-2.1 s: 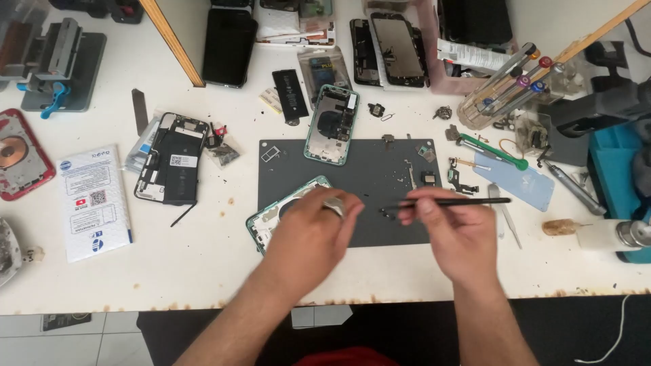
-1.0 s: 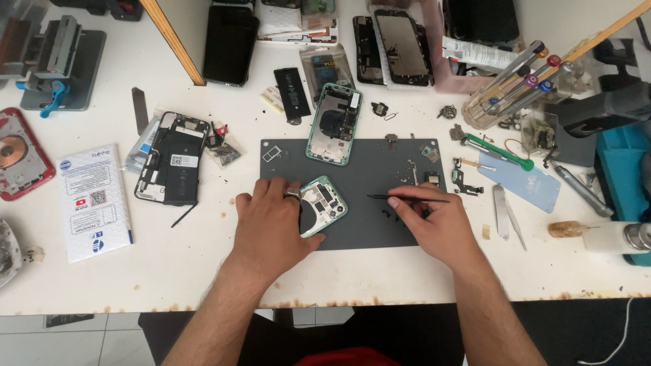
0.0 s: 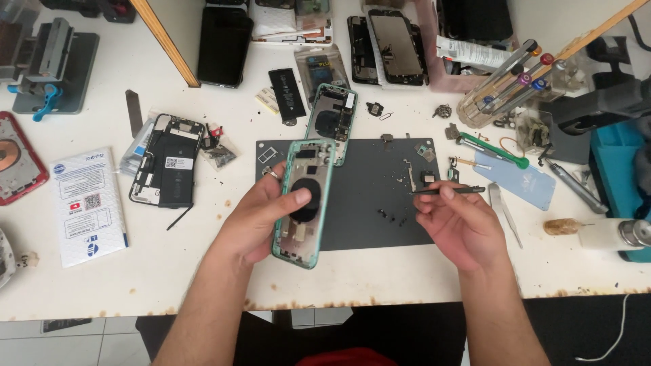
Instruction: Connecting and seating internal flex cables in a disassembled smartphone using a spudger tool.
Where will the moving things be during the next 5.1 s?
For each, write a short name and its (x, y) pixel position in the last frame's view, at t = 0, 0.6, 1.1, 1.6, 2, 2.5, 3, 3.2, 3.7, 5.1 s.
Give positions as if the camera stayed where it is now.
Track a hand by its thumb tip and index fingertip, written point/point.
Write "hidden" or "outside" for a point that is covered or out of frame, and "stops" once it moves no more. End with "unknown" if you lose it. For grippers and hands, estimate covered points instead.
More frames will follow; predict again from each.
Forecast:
mint green empty phone housing: (304, 201) (317, 181) (323, 169) (326, 176) (337, 186) (335, 187) (335, 187) (335, 188) (329, 186) (325, 184)
black spudger tool: (448, 190) (442, 191) (440, 191) (404, 202) (389, 207) (375, 210) stops
left hand: (307, 194)/(303, 165) (321, 204)/(313, 151) (290, 149)/(339, 143) (312, 162)/(351, 168) (309, 181)/(327, 191) (320, 183)/(315, 207) (325, 182)/(316, 207) (325, 182)/(318, 209) (330, 176)/(319, 206) (334, 175)/(329, 201)
right hand: (445, 193)/(432, 186) (445, 190)/(429, 185) (435, 189)/(425, 187) (387, 209)/(382, 202) (365, 212)/(361, 204) (357, 216)/(354, 209) (353, 214)/(349, 208) stops

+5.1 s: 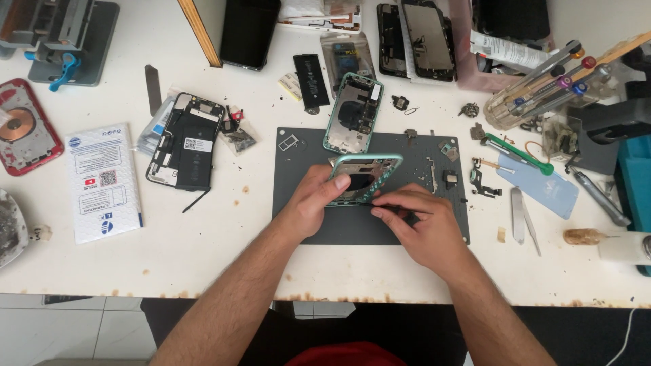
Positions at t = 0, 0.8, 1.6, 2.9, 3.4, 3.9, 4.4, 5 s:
black spudger tool: (397, 208) (396, 209) (397, 209) (395, 210) (395, 210) (395, 211) (394, 211) (387, 235)
left hand: (370, 170)/(360, 197) (374, 170)/(366, 197) (370, 169)/(361, 198) (366, 171)/(361, 199) (368, 167)/(361, 198) (362, 172)/(351, 200) (360, 174)/(346, 203) (342, 170)/(377, 184)
right hand: (375, 211)/(373, 203) (375, 212)/(373, 205) (377, 212)/(374, 205) (374, 211)/(371, 205) (375, 212)/(372, 204) (374, 211)/(371, 204) (375, 212)/(371, 205) (371, 227)/(366, 220)

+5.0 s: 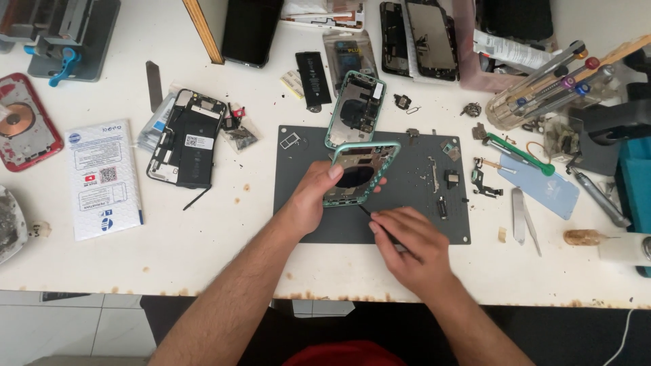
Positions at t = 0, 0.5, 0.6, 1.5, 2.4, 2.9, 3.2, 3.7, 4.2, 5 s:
black spudger tool: (389, 234) (385, 233) (385, 234) (391, 233) (392, 230) (392, 229) (392, 228) (395, 222) (396, 215) (393, 212)
left hand: (346, 169)/(380, 183) (347, 171)/(379, 181) (348, 171)/(380, 181) (346, 171)/(381, 182) (361, 172)/(377, 198) (363, 169)/(375, 198) (362, 170)/(372, 199) (364, 168)/(370, 199) stops
right hand: (373, 226)/(368, 219) (369, 225)/(364, 216) (369, 225)/(363, 216) (372, 223)/(370, 215) (375, 221)/(369, 214) (375, 222)/(369, 215) (375, 223)/(369, 212) (378, 218)/(369, 206) (377, 214)/(368, 202) (375, 213)/(366, 203)

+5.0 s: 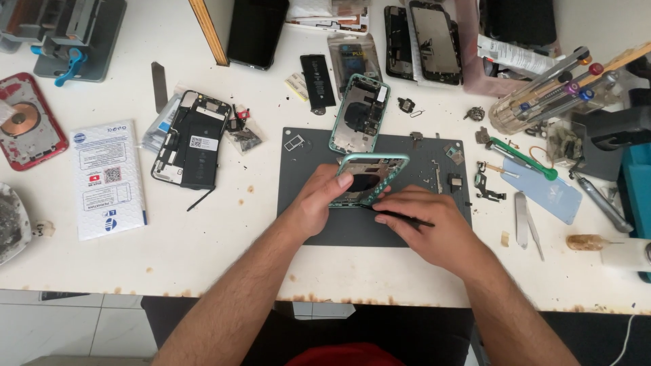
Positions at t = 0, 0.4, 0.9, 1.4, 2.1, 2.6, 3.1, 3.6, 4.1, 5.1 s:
left hand: (372, 171)/(372, 202) (373, 175)/(374, 200) (357, 181)/(356, 199) (360, 181)/(357, 198) (364, 179)/(357, 202) (362, 179)/(355, 202) (372, 172)/(362, 201) (371, 178)/(361, 204) (374, 185)/(370, 202) (370, 190)/(389, 183)

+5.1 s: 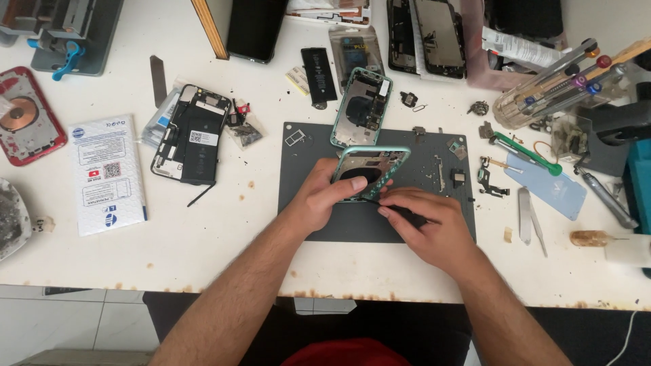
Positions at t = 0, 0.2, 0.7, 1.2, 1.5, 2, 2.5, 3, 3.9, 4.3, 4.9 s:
mint green empty phone housing: (368, 173) (368, 173) (368, 173) (368, 173) (368, 172) (365, 170) (381, 128) (414, 118) (416, 134) (416, 139) (421, 137)
black spudger tool: (399, 210) (398, 211) (398, 210) (401, 214) (402, 215) (403, 218) (477, 216) (490, 224) (479, 226) stops
left hand: (372, 186)/(391, 179) (372, 185)/(391, 180) (369, 186)/(390, 180) (371, 183)/(392, 175) (373, 184)/(392, 177) (356, 170)/(387, 168) (322, 110)/(413, 107) (353, 98)/(446, 114) (360, 123)/(394, 143) (355, 130)/(361, 153) (361, 127)/(361, 157)
right hand: (385, 212)/(380, 203) (386, 212)/(382, 203) (385, 212)/(379, 203) (383, 213)/(376, 206) (385, 214)/(380, 207) (387, 216)/(384, 210) (470, 218)/(462, 207) (464, 219)/(463, 200) (443, 211)/(448, 199) (444, 214)/(452, 200) (447, 215)/(451, 197)

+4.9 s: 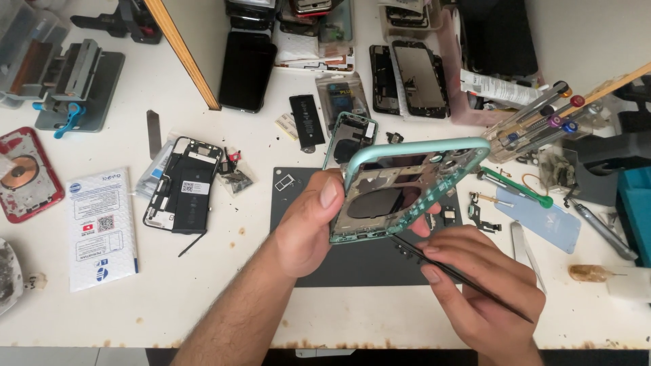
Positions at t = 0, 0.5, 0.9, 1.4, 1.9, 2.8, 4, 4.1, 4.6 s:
mint green empty phone housing: (396, 191) (398, 192) (398, 192) (399, 193) (401, 195) (402, 197) (396, 199) (397, 207) (409, 218)
black spudger tool: (462, 279) (464, 280) (465, 280) (468, 281) (467, 279) (460, 287) (475, 264) (470, 264) (466, 273)
left hand: (337, 185)/(340, 211) (342, 185)/(363, 214) (342, 182)/(381, 206) (341, 187)/(327, 208) (345, 189)/(325, 211) (348, 192)/(326, 211) (344, 264)/(411, 161) (346, 273)/(409, 165) (365, 285)/(412, 165)
right hand: (426, 268)/(430, 249) (422, 268)/(428, 254) (425, 268)/(430, 254) (428, 271)/(433, 255) (426, 271)/(432, 254) (420, 275)/(421, 262) (447, 249)/(445, 236) (442, 249)/(438, 238) (427, 244)/(430, 237)

